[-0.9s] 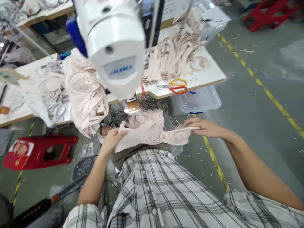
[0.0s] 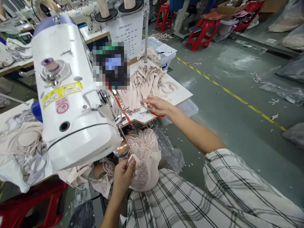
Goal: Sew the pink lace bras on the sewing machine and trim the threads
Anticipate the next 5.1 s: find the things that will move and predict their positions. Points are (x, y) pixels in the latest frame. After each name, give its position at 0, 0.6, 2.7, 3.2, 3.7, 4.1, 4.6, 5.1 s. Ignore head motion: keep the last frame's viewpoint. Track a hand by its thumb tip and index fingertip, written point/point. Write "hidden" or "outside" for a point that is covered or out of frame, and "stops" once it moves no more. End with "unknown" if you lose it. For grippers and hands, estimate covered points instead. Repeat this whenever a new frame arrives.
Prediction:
pink lace bra: (144, 161) (141, 179) (130, 170) (130, 172) (132, 164) (135, 161) stops
left hand: (133, 159)/(131, 170) (133, 168)/(135, 172) (120, 154)/(123, 148) (121, 154)/(123, 147) (121, 154)/(124, 148) (121, 155)/(123, 149) (118, 157)/(121, 152) (117, 159)/(119, 154)

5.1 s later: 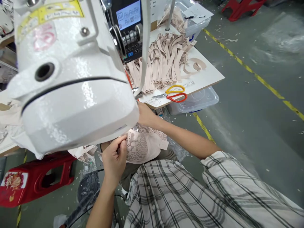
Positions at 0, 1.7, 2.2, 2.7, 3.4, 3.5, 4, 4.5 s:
pink lace bra: (142, 146) (147, 140) (147, 139) (142, 140) (137, 142) (137, 142) (149, 150) (163, 160)
pink bra strap: hidden hidden hidden (135, 130) (133, 130) (132, 130) (145, 135) (159, 150)
left hand: (123, 142)/(126, 137) (141, 141)/(135, 128) (142, 142)/(135, 129) (125, 139)/(119, 129) (112, 136)/(117, 132) (112, 135)/(116, 132) (130, 145)/(135, 150) (145, 145)/(155, 143)

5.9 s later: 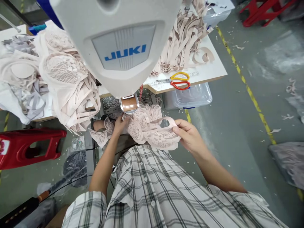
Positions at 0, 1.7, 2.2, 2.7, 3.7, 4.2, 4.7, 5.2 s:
pink lace bra: (150, 133) (132, 135) (142, 134) (140, 131) (131, 128) (117, 121) (120, 127) (127, 123)
right hand: (172, 127)/(169, 128) (133, 134)/(135, 135) (161, 132)/(157, 132) (166, 118)/(164, 118) (139, 115)/(140, 118) (125, 125)/(127, 128) (134, 137)/(135, 134) (137, 120)/(137, 122)

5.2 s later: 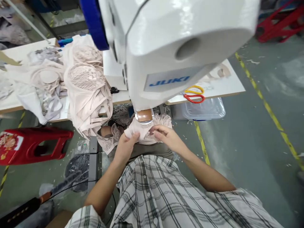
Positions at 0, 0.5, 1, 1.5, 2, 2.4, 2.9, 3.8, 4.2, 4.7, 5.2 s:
pink lace bra: (142, 133) (139, 137) (139, 134) (140, 133) (140, 134) (142, 133) (141, 131) (146, 131) (147, 130) (148, 130) (139, 125)
left hand: (140, 131)/(141, 129) (136, 146)/(147, 134) (149, 133)/(147, 127) (148, 129)/(146, 124) (153, 136)/(151, 129) (153, 134)/(153, 135) (151, 130)/(150, 130) unknown
right hand: (152, 131)/(150, 132) (150, 143)/(152, 149) (147, 131)/(149, 134) (151, 133)/(148, 132) (154, 136)/(153, 139) (152, 136)/(152, 138) (159, 132)/(154, 132) (159, 134)/(156, 133) (159, 133)/(158, 134) (165, 131)/(158, 128) (157, 121)/(158, 125)

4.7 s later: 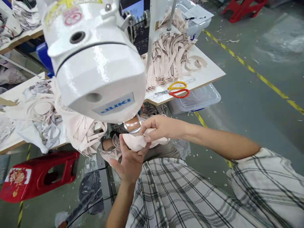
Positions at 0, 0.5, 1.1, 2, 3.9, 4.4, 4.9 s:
pink lace bra: (135, 141) (124, 139) (131, 131) (133, 130) (145, 134) (141, 129) (139, 130)
left hand: (104, 161)/(117, 134) (116, 164)/(98, 141) (134, 140)/(133, 125) (138, 138)/(135, 124) (140, 133)/(129, 122) (139, 133)/(129, 120) (138, 135)/(125, 122)
right hand: (147, 140)/(142, 138) (141, 131)/(143, 134) (138, 122)/(138, 123) (142, 121)/(137, 121) unknown

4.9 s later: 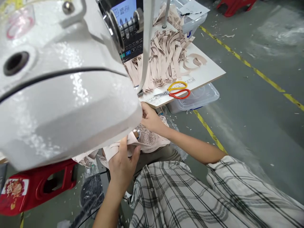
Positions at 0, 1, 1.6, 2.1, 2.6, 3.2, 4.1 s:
pink lace bra: (138, 141) (169, 171) (143, 156) (147, 153) (143, 152) (139, 159) (135, 158)
pink bra strap: hidden hidden (150, 150) (139, 153) (128, 157) hidden hidden
red and yellow scissors: (174, 91) (174, 91) (174, 91) (174, 91) (176, 102) (154, 160) (147, 163)
left hand: (137, 146)/(123, 132) (157, 168)/(159, 156) (140, 151)/(144, 160) (139, 148)/(139, 159) (128, 150)/(134, 151) (132, 152)/(136, 160) (129, 154)/(134, 160)
right hand: (132, 116)/(131, 108) (155, 162)/(158, 165) (144, 152)/(141, 145) (148, 144)/(143, 143) (179, 105)/(177, 97) (159, 160)/(151, 151) (154, 164)/(146, 154)

